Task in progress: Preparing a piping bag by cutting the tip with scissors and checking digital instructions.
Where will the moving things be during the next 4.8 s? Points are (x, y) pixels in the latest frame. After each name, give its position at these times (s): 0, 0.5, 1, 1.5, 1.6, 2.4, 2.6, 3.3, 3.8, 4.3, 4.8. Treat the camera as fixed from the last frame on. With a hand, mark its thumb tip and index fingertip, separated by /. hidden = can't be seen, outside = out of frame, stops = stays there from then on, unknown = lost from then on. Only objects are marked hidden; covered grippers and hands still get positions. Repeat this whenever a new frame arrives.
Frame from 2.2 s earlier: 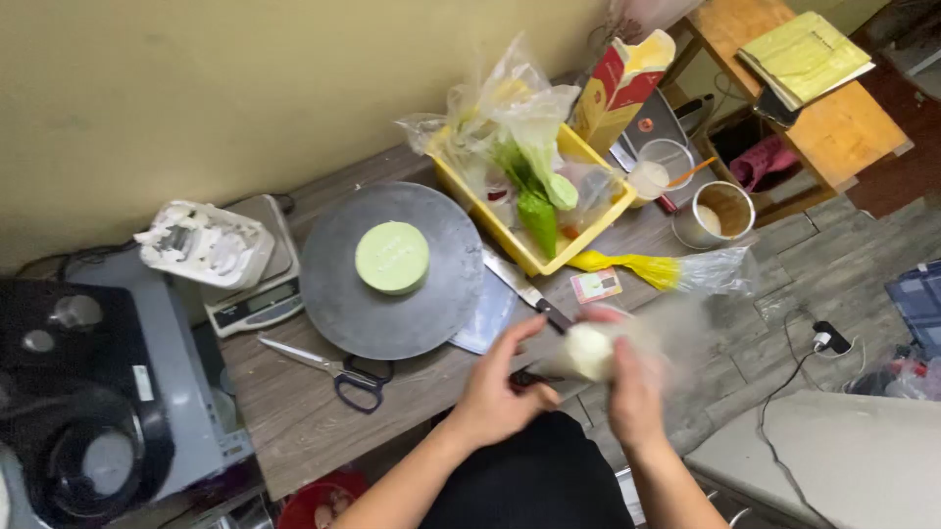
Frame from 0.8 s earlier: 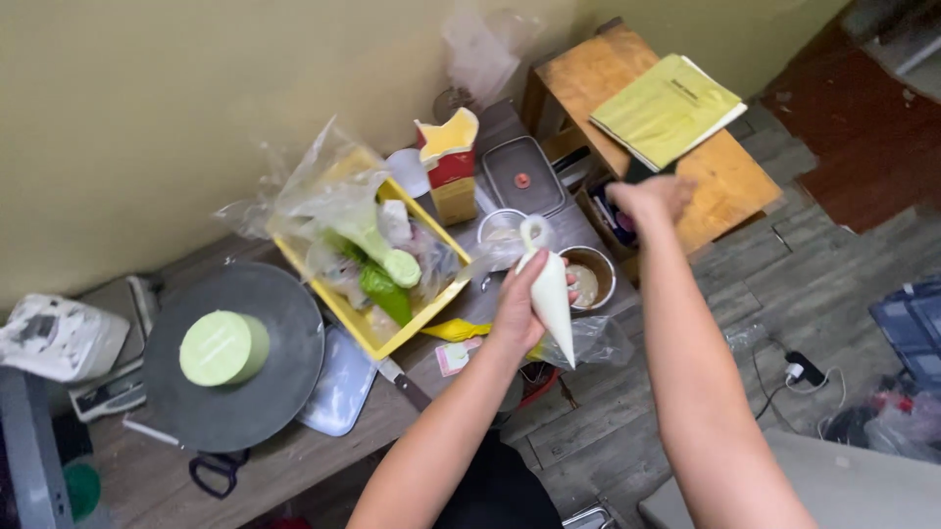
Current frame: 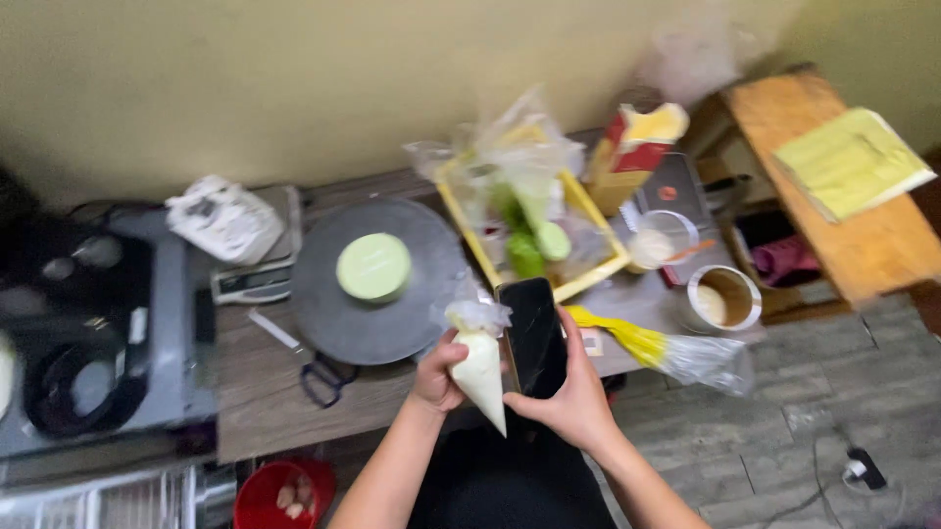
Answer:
piping bag of pale cream: (478, 367) (329, 470) (307, 462) (310, 469) (316, 468) (324, 469) (321, 470) (312, 472) (313, 475) (323, 476) (343, 504)
smartphone: (532, 338) (288, 452) (202, 489) (252, 473) (261, 470) (288, 458) (294, 457) (286, 457) (303, 456) (321, 451) (365, 439)
left hand: (461, 349)/(487, 317) (307, 463)/(330, 422) (287, 451)/(312, 419) (287, 460)/(315, 426) (291, 462)/(318, 426) (299, 464)/(326, 425) (295, 466)/(323, 425) (283, 466)/(311, 424) (292, 467)/(313, 436) (305, 464)/(323, 436) (335, 483)/(344, 465)
right hand: (509, 396)/(569, 303) (358, 485)/(378, 384) (327, 506)/(339, 396) (358, 449)/(353, 407) (360, 439)/(356, 411) (356, 422)/(358, 405) (361, 420)/(357, 400) (345, 473)/(348, 396) (357, 477)/(347, 401) (351, 472)/(353, 400) (386, 416)/(377, 403)

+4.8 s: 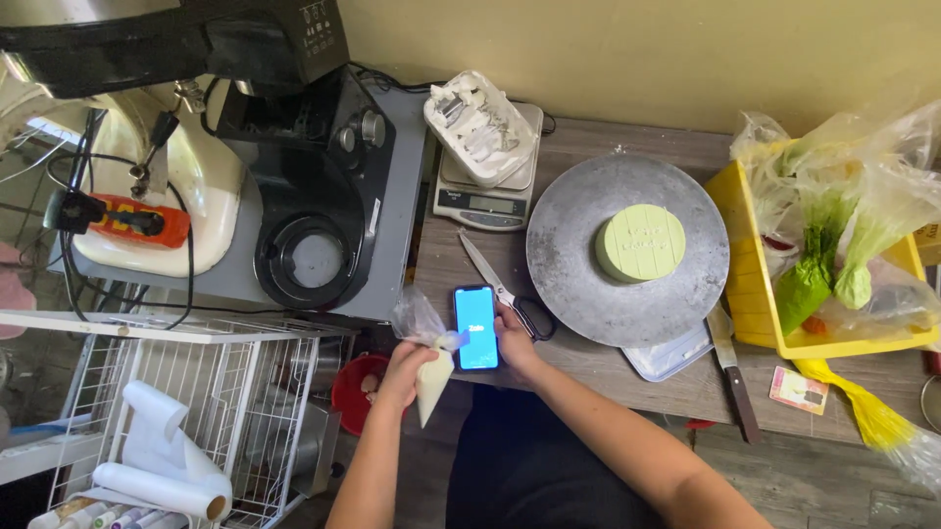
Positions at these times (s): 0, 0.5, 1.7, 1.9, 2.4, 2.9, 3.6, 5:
piping bag of pale cream: (432, 373) (430, 368) (718, 316) (728, 303) (741, 325) (737, 331) (736, 333) (727, 337)
smartphone: (475, 328) (464, 315) (475, 307) (475, 307) (467, 314) stops
left hand: (433, 353)/(442, 340) (432, 347)/(443, 335) (671, 257)/(673, 261) (718, 401)/(733, 383) (495, 370)/(443, 326) (482, 356)/(434, 316) (480, 361)/(452, 328) (482, 348)/(442, 307)
right hand: (493, 317)/(485, 300) (484, 323)/(498, 303) (701, 306)/(726, 232) (757, 287)/(743, 270) (889, 304)/(811, 317) (877, 306)/(807, 319) (869, 307)/(800, 320) (856, 304)/(788, 319)

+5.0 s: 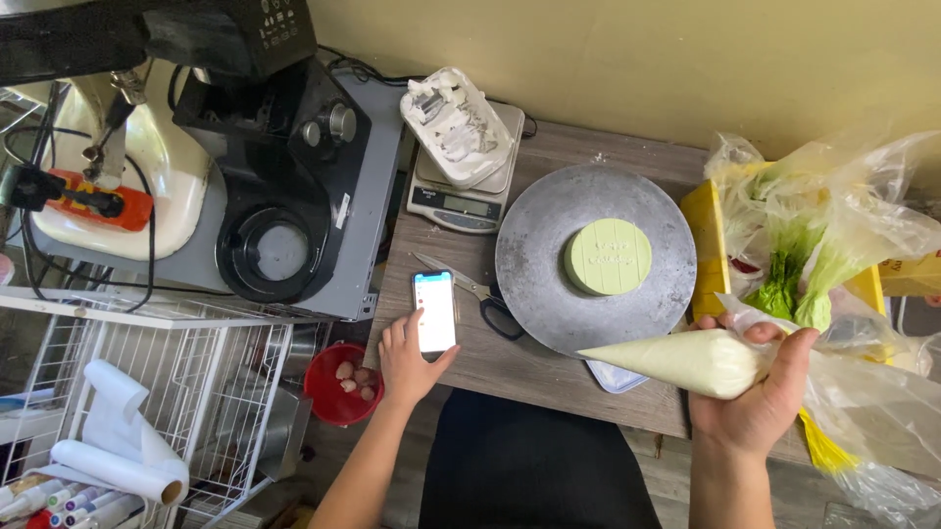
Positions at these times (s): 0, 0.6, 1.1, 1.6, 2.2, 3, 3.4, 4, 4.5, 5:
piping bag of pale cream: (694, 361) (690, 358) (685, 358) (686, 357) (678, 357) (680, 358) (679, 357) (678, 351) (675, 352) (677, 361)
left hand: (455, 350)/(418, 307) (451, 348)/(425, 310) (457, 346)/(427, 301) (453, 363)/(432, 325) (451, 364)/(432, 324) (456, 351)/(427, 306) (456, 344)/(424, 297) (456, 352)/(435, 323) (457, 355)/(434, 322) (475, 362)/(444, 330)
right hand: (822, 340)/(755, 349) (818, 335)/(751, 345) (812, 334)/(745, 346) (808, 335)/(744, 345) (800, 331)/(738, 339) (805, 330)/(739, 340) (804, 330)/(739, 340) (801, 332)/(745, 341) (797, 329)/(742, 336) (789, 350)/(732, 349)

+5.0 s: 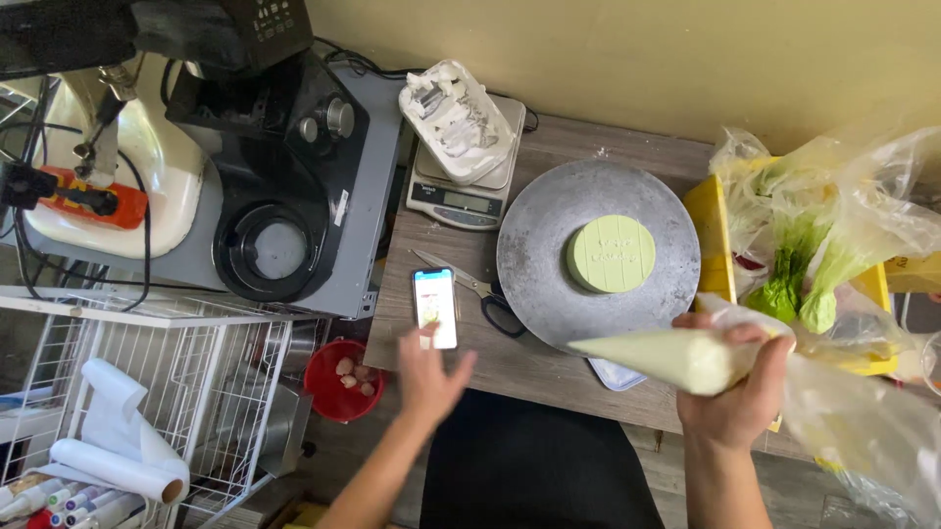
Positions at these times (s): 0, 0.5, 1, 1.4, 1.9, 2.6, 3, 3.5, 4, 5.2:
piping bag of pale cream: (676, 359) (636, 381) (713, 360) (691, 352) (681, 344) (680, 352) (680, 353) (682, 353) (679, 351) (682, 376)
left hand: (473, 359)/(441, 327) (626, 455)/(642, 406) (612, 369)/(597, 328) (590, 354)/(589, 335) (540, 345)/(535, 335) (424, 355)/(420, 328) (422, 349)/(426, 322) (424, 332)/(427, 304) (421, 329)/(428, 299) (574, 362)/(582, 360)
right hand: (791, 348)/(732, 347) (686, 401)/(617, 353) (830, 360)/(767, 350) (804, 340)/(749, 330) (789, 320)/(737, 315) (785, 326)/(735, 320) (788, 331)/(737, 322) (793, 331)/(739, 324) (784, 328)/(735, 321) (782, 371)/(728, 367)

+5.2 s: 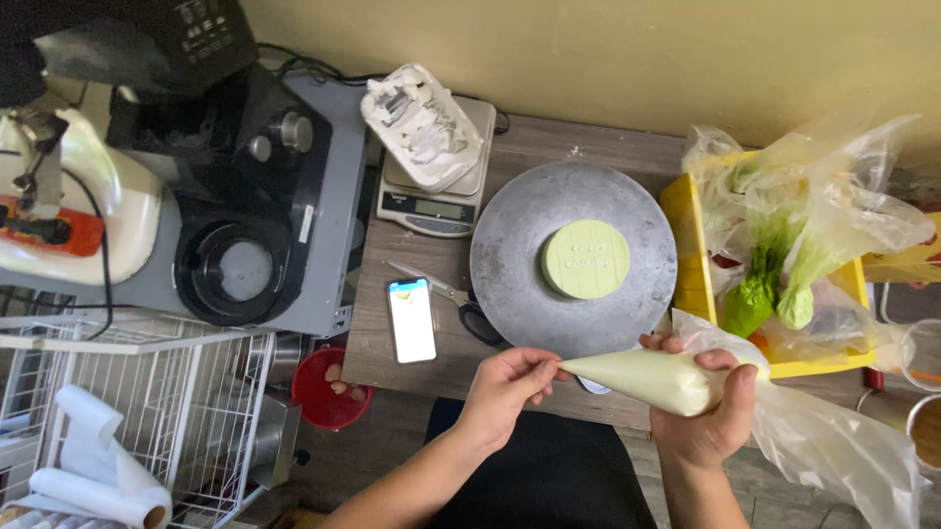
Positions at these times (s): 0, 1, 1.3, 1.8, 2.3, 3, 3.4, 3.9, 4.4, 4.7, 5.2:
piping bag of pale cream: (657, 378) (653, 308) (649, 304) (701, 308) (636, 315) (631, 303) (630, 301) (631, 309) (632, 311) (632, 312) (632, 304)
left hand: (551, 365)/(560, 362) (667, 405)/(605, 295) (669, 389)/(605, 290) (670, 415)/(635, 314) (659, 395)/(592, 298) stops
right hand: (755, 372)/(702, 369) (666, 319)/(655, 317) (681, 327)/(655, 313) (753, 313)/(725, 304) (665, 333)/(646, 327) (664, 297)/(643, 309) (663, 290)/(637, 294) (670, 310)/(646, 318) (673, 309)/(634, 303) (673, 310)/(633, 306) (673, 297)/(644, 303)

